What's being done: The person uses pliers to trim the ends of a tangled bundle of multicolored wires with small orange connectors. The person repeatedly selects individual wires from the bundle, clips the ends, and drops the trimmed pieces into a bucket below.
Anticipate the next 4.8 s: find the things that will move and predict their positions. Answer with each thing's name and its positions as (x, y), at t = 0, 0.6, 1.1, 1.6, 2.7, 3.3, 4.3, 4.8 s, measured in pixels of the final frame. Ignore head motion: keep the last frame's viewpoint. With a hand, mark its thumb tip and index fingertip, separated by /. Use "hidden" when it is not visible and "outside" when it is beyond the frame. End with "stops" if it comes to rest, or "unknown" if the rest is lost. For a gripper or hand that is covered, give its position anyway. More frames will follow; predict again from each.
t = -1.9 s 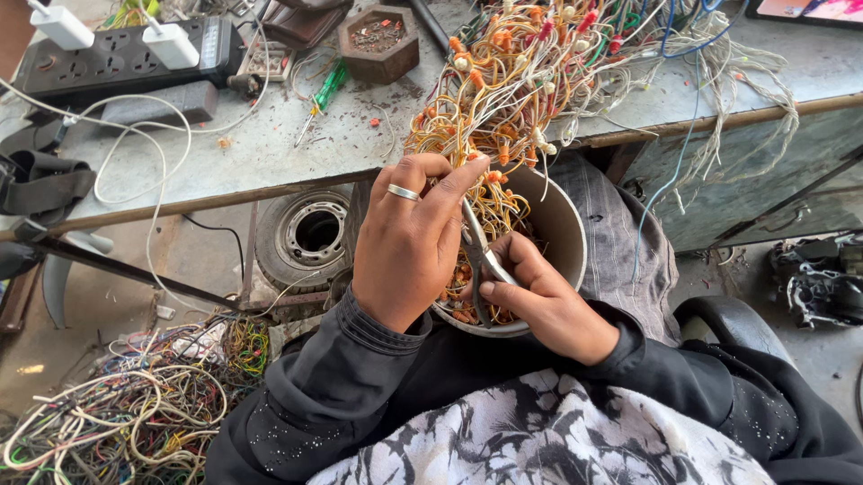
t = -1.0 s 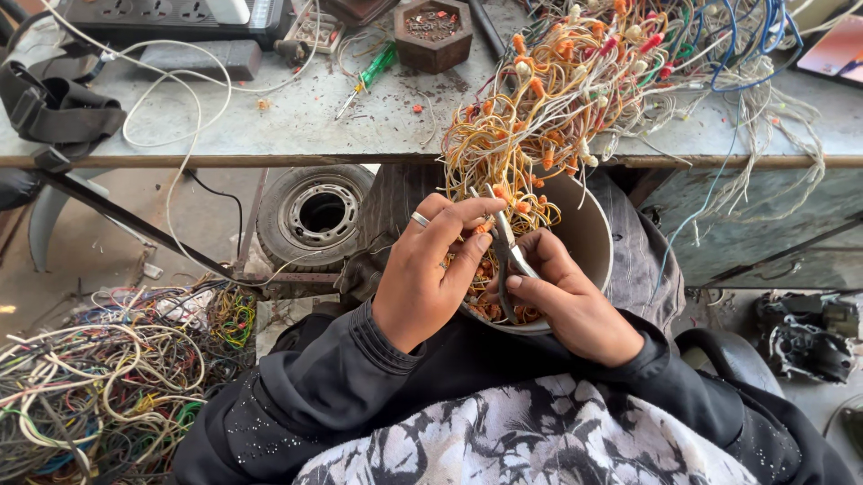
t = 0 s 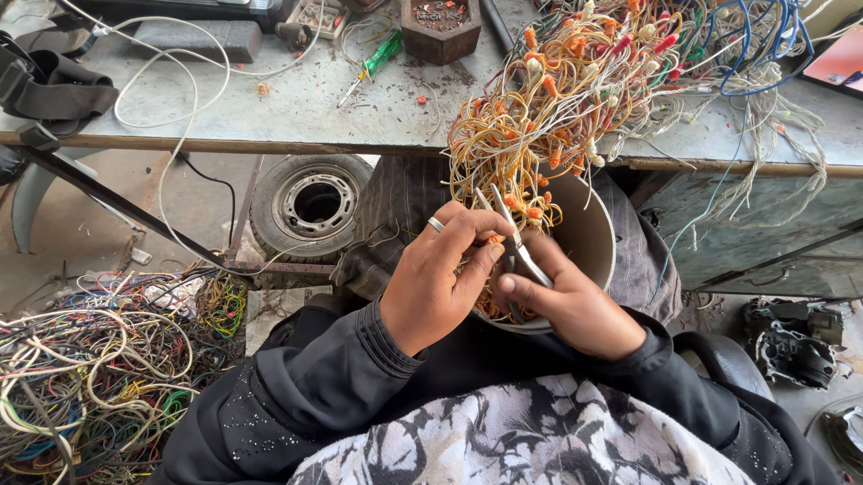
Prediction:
metal long-nose pliers: (512, 245) (535, 231) (535, 243) (517, 268) (524, 259) (530, 254) (522, 250) (519, 246)
tangled wire bundle with orange connectors: (542, 108) (550, 109) (552, 109) (556, 106) (581, 108) (581, 101) (551, 113) (549, 113)
left hand: (497, 248)/(504, 223) (491, 243)/(497, 222) (501, 223)/(506, 203) (540, 210)/(543, 190) (498, 220)/(503, 199) (525, 265)/(533, 241) (511, 260)/(512, 243) (504, 254)/(502, 240)
right hand: (509, 280)/(498, 249) (517, 271)/(514, 263) (535, 286)/(541, 267) (525, 296)/(519, 291) (526, 280)/(511, 277) (531, 281)/(521, 266) (514, 277)/(500, 252) (514, 301)/(515, 247)

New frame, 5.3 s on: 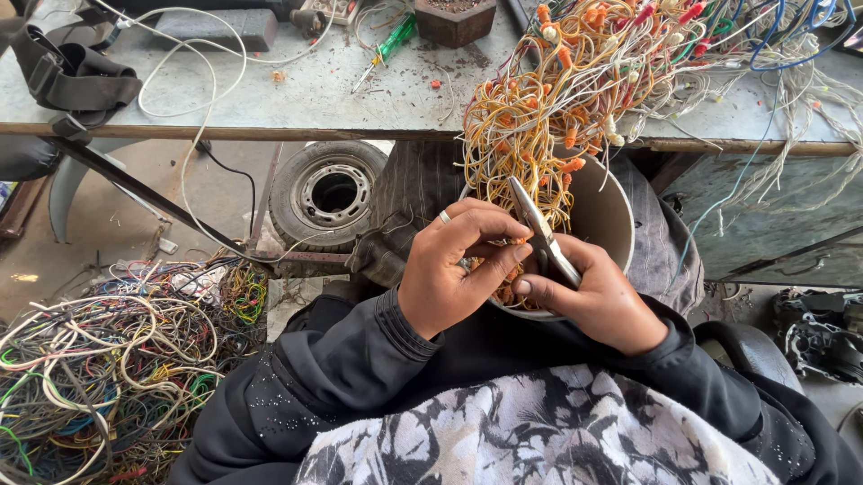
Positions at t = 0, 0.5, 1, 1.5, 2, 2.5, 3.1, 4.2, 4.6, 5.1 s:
metal long-nose pliers: (541, 234) (551, 222) (541, 239) (540, 254) (535, 270) (553, 248) (539, 244) (536, 233) stops
tangled wire bundle with orange connectors: (556, 89) (562, 93) (588, 87) (618, 71) (617, 65) (640, 70) (613, 81) (571, 90) stops
left hand: (522, 249)/(520, 233) (495, 223)/(492, 209) (504, 164)/(517, 149) (607, 182)/(618, 153) (595, 200)/(598, 180) (560, 153)/(572, 137) (533, 235)/(532, 214) (514, 236)/(515, 220) (514, 235)/(509, 224) (524, 250)/(517, 233)
right hand: (519, 287)/(519, 266) (540, 254)/(554, 238) (541, 267)/(543, 268) (541, 271)/(509, 272) (537, 292)/(507, 289) (556, 260)/(521, 265) (535, 265)/(523, 271) (532, 288)/(516, 237) (535, 279)/(520, 240) (526, 281)/(532, 278)

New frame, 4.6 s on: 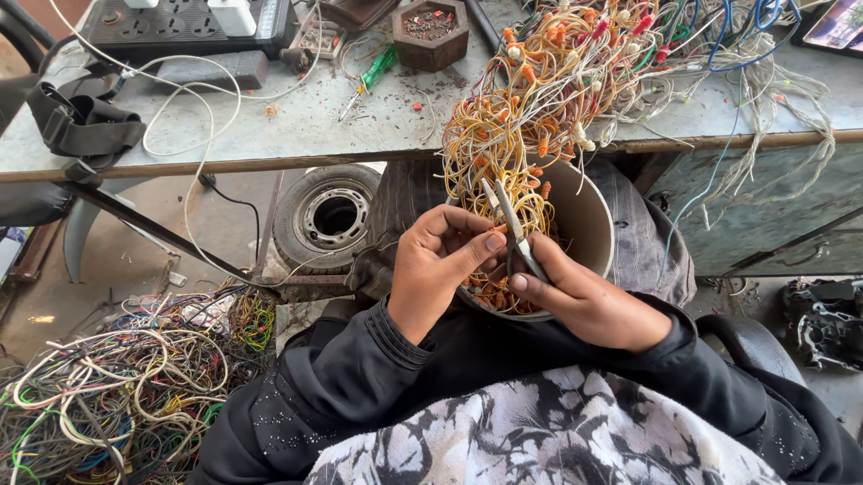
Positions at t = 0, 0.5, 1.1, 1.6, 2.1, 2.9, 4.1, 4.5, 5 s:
metal long-nose pliers: (514, 236) (520, 236) (539, 219) (584, 210) (595, 210) (532, 239) (515, 236) (508, 233) (520, 223)
tangled wire bundle with orange connectors: (533, 102) (530, 97) (534, 103) (536, 103) (542, 98) (551, 97) (538, 104) stops
left hand: (491, 239)/(487, 229) (501, 252)/(494, 237) (490, 237)/(484, 226) (488, 188)/(503, 170) (548, 203)/(538, 186) (508, 178)/(511, 155) (503, 239)/(500, 220) (492, 235)/(487, 215) (506, 246)/(493, 230)
right hand: (517, 280)/(502, 244) (510, 283)/(518, 280) (541, 251)/(521, 253) (599, 231)/(599, 276) (603, 229)/(601, 276) (538, 259)/(522, 275) (505, 285)/(500, 244) (512, 280)/(514, 267) (531, 248)/(515, 242)

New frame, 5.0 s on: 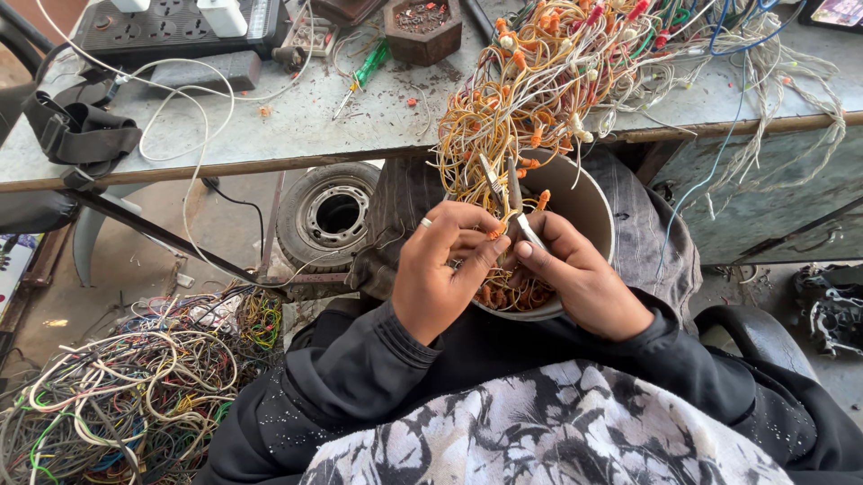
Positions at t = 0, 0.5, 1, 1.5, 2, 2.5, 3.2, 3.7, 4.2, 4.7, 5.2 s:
metal long-nose pliers: (515, 218) (496, 232) (502, 246) (506, 235) (511, 233) (516, 233) (532, 220) (567, 210) (601, 205) (603, 199) (602, 196)
left hand: (499, 242)/(485, 226) (452, 202)/(443, 184) (448, 199)/(437, 182) (490, 233)/(478, 222) (494, 240)/(488, 225) (500, 244)/(489, 230) (461, 212)/(466, 213) (490, 180)/(506, 168) (547, 191)/(542, 190) (529, 215)/(523, 207) (510, 215)/(521, 175)
right hand: (527, 243)/(511, 238) (510, 268)/(513, 262) (520, 278)/(490, 241) (519, 265)/(497, 234) (526, 256)/(503, 239) (510, 270)/(518, 241) (533, 245)/(525, 251) (575, 231)/(540, 243) (613, 225)/(597, 265) (616, 217)/(596, 254) (613, 215)/(598, 252)

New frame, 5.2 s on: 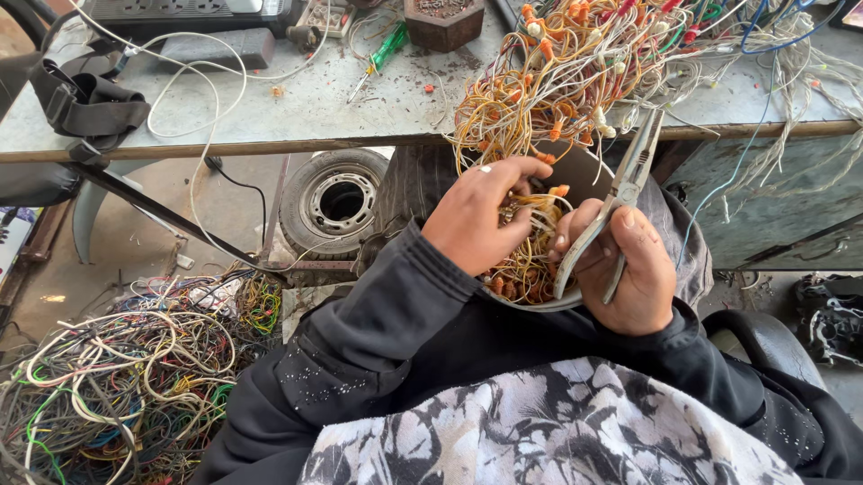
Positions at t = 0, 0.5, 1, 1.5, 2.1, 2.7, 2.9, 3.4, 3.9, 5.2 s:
metal long-nose pliers: (622, 197) (599, 198) (575, 209) (526, 244) (524, 244) (514, 237) (512, 239) (516, 228) (519, 228) (563, 211)
tangled wire bundle with orange connectors: (542, 84) (540, 86) (544, 89) (544, 87) (537, 84) (528, 93) (524, 91) (536, 87) (537, 86) (536, 94)
left hand: (526, 211)/(541, 171) (518, 247)/(558, 203) (536, 231)/(545, 214) (514, 200)/(517, 175) (489, 163)/(491, 139) (486, 231)/(488, 211) (491, 232)/(487, 214) (492, 232)/(494, 213) (497, 238)/(492, 210) (500, 238)/(513, 227)
right hand: (632, 216)/(612, 252) (607, 214)/(580, 230) (579, 226)/(551, 226) (534, 259)/(514, 269) (530, 259)/(513, 272) (520, 298)/(505, 239) (514, 312)/(502, 239) (528, 272)/(505, 232) (521, 281)/(509, 253) (564, 227)/(557, 227)

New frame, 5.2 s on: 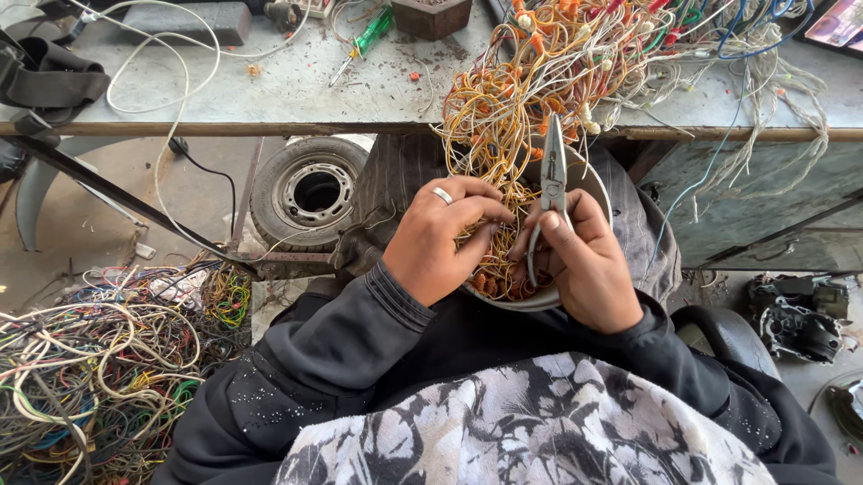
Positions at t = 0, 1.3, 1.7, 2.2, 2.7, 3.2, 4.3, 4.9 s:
metal long-nose pliers: (553, 199) (551, 198) (521, 215) (505, 223) (503, 219) (505, 221) (572, 194) (567, 194)
tangled wire bundle with orange connectors: (531, 78) (576, 62) (584, 60) (570, 65) (555, 71) (553, 69) (556, 64) (566, 60)
left hand: (491, 226)/(505, 215) (517, 134)/(510, 115) (520, 175)/(525, 158) (493, 203)/(490, 186) (496, 227)/(500, 210) (494, 230)/(499, 212) (522, 170)/(529, 156) (526, 166)/(520, 162)
right hand: (554, 215)/(547, 216) (559, 215)/(548, 227) (534, 234)/(516, 234) (512, 247)/(510, 250) (514, 244)/(500, 246) (501, 262)/(510, 244) (577, 217)/(569, 219) (576, 217)/(562, 226)

